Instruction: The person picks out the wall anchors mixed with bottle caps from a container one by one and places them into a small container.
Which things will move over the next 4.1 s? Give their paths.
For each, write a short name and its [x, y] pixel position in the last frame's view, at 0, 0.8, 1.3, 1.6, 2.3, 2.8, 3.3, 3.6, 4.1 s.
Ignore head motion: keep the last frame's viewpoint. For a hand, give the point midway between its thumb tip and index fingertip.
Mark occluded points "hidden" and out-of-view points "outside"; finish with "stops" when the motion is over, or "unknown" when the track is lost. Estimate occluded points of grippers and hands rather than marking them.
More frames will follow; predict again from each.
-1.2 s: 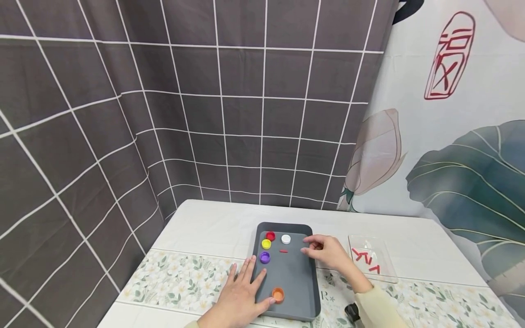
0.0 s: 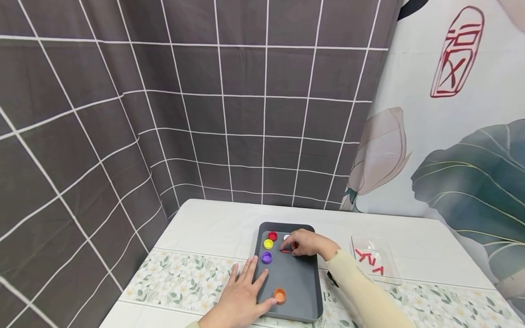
small red plastic wall anchor: [285, 251] [285, 251] [287, 250] [287, 251] [295, 247] [320, 245] [357, 248] [369, 250] [371, 252]
right hand: [291, 253] [291, 253] [292, 256] [292, 256] [299, 251] [323, 248] [361, 249] [374, 250] [376, 252]

